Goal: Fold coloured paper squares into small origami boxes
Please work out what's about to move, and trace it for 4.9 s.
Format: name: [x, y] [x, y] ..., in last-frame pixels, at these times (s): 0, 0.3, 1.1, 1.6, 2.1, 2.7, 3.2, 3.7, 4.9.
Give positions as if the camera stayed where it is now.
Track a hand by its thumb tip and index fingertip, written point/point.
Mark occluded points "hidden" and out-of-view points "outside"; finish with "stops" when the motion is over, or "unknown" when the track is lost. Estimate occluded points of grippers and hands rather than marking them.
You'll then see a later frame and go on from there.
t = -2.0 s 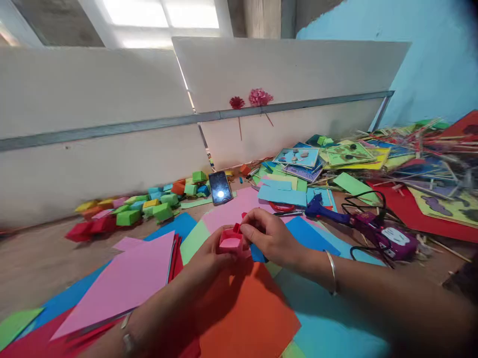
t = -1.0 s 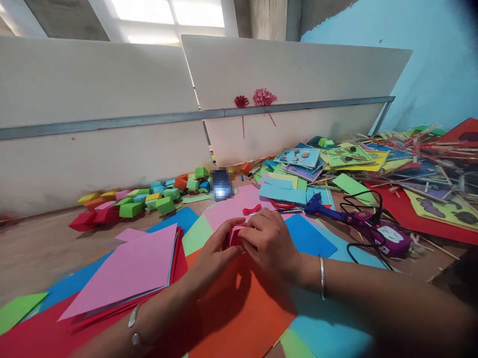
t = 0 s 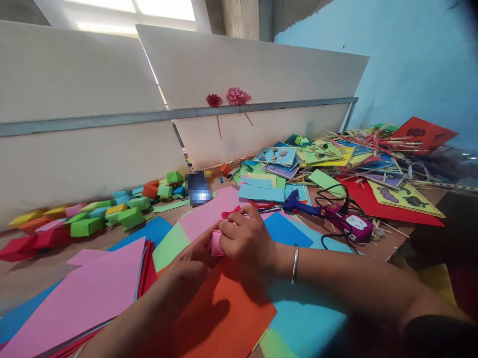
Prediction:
small pink paper box: [218, 244] [218, 244] [221, 247] [224, 249] [223, 251] [228, 241] hidden hidden [221, 246]
left hand: [207, 273]/[235, 229] [207, 276]/[235, 226] [225, 263]/[234, 237] [225, 269]/[234, 234] [210, 276]/[225, 242] [209, 236]/[207, 223] [207, 243]/[196, 221] [211, 250]/[198, 220] [208, 232]/[211, 233]
right hand: [224, 229]/[227, 241] [224, 230]/[224, 240] [221, 234]/[226, 244] [225, 236]/[232, 244] [222, 237]/[228, 244] [229, 241]/[234, 247] [218, 245]/[214, 249] [211, 251]/[212, 264] [230, 219]/[224, 222]

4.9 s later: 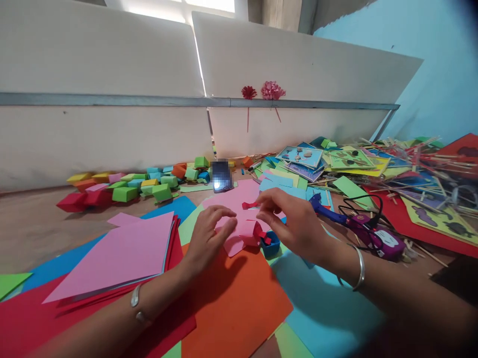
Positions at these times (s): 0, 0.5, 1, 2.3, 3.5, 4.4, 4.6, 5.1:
small pink paper box: [252, 234] [248, 232] [243, 221] [241, 233] [236, 223] [229, 219] stops
small blue paper box: [270, 245] [270, 245] [270, 245] [270, 245] [270, 245] [254, 221] [251, 222] [249, 224]
left hand: [235, 218]/[236, 220] [238, 230]/[240, 214] [246, 228]/[237, 209] [256, 235]/[235, 213] [243, 226]/[235, 207] [230, 231]/[229, 208] [239, 232]/[232, 210] [243, 226]/[234, 203]
right hand: [262, 210]/[256, 211] [262, 224]/[245, 218] [257, 220]/[250, 221] [248, 227]/[240, 218] [253, 225]/[252, 216] [260, 231]/[245, 218] [254, 232]/[241, 219] [255, 230]/[242, 222]

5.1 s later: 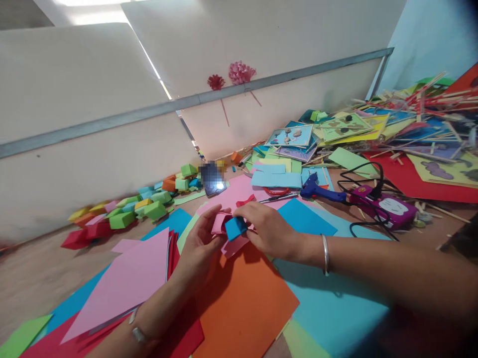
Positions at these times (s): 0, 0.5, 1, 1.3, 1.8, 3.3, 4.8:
small blue paper box: [235, 228] [241, 224] [237, 234] [231, 239] [233, 230] [234, 226] hidden
left hand: [232, 230]/[222, 207] [226, 228]/[222, 214] [227, 224]/[216, 218] [226, 226]/[216, 218] [227, 234]/[222, 213] [234, 233]/[227, 217] [223, 226]/[214, 212]
right hand: [249, 229]/[233, 224] [250, 227]/[237, 219] [253, 233]/[233, 230] [246, 238]/[227, 235] [242, 233]/[227, 221] [235, 233]/[235, 224] [239, 241]/[232, 215]

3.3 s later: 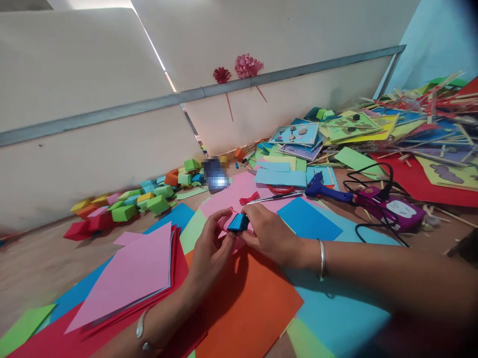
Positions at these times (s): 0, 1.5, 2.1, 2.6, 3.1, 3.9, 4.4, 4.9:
small pink paper box: [233, 225] [226, 218] [215, 219] stops
small blue paper box: [238, 223] hidden [216, 212] stops
red paper strip: [249, 199] [249, 199] [249, 199] [249, 199] [244, 195] [234, 227] [233, 224] [232, 222]
left hand: [238, 230]/[232, 214] [227, 223]/[219, 208] [205, 207]/[214, 206] [200, 216]/[212, 217] [204, 209]/[211, 203] [230, 233]/[231, 222] unknown
right hand: [240, 230]/[239, 221] [243, 238]/[236, 211] [243, 250]/[240, 253] [262, 191]/[253, 193] [250, 195]/[247, 201] [237, 231]/[231, 225] [287, 206]/[288, 201] unknown

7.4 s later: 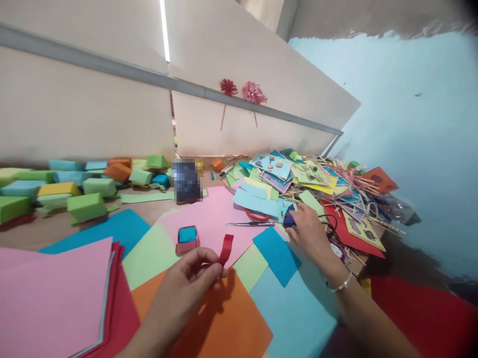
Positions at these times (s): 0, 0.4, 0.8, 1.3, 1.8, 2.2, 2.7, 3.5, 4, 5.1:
small pink paper box: [187, 243] [187, 243] [187, 241] [196, 242] [196, 241] [196, 245] [197, 245] [196, 245] [196, 245] [187, 227]
small blue paper box: [187, 235] [187, 235] [187, 234] [196, 236] [195, 236] [197, 240] [197, 239] [196, 238] [196, 238] [184, 223]
red paper strip: [226, 250] [214, 240] [189, 222] [191, 225] [194, 230] [195, 233] [197, 235] hidden hidden [182, 220]
left hand: [222, 262]/[215, 266] [217, 253]/[208, 256] [187, 245]/[182, 221] [195, 244]/[191, 240] [196, 243]/[189, 225] [199, 243]/[197, 236] [196, 244]/[198, 240] [197, 243]/[199, 243] [197, 243]/[198, 244] [190, 230]/[173, 215]
right hand: [286, 227]/[285, 217] [213, 250]/[219, 251] [208, 220]/[202, 225] [210, 224]/[204, 232] [209, 229]/[201, 235] [211, 230]/[202, 236] [209, 230]/[201, 237] [197, 237]/[200, 237] [197, 239]/[200, 238] [194, 240]/[200, 210]

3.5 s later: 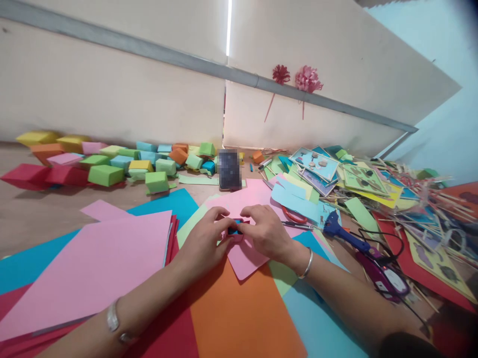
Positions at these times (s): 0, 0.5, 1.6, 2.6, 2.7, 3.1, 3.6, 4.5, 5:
small pink paper box: [235, 234] [235, 234] [230, 215] [241, 214] [242, 214] [248, 218] [207, 166] [184, 165] [184, 166]
small blue paper box: [235, 227] [235, 227] [228, 211] [233, 216] [235, 216] [239, 218] hidden hidden hidden
red paper strip: hidden hidden [226, 207] [228, 219] [229, 220] [233, 218] hidden hidden hidden
left hand: [236, 233]/[238, 232] [237, 232]/[237, 233] [233, 220]/[218, 201] [230, 211]/[226, 216] [229, 210]/[225, 216] [214, 222]/[216, 211] [239, 267]/[239, 269] [246, 275]/[244, 259] [247, 275]/[244, 260]
right hand: [237, 227]/[239, 227] [236, 229]/[238, 228] [235, 230]/[242, 201] [244, 217]/[244, 203] [244, 216]/[245, 203] [250, 210]/[248, 199] [207, 163]/[205, 162] [181, 162]/[184, 164] [181, 165]/[183, 164]

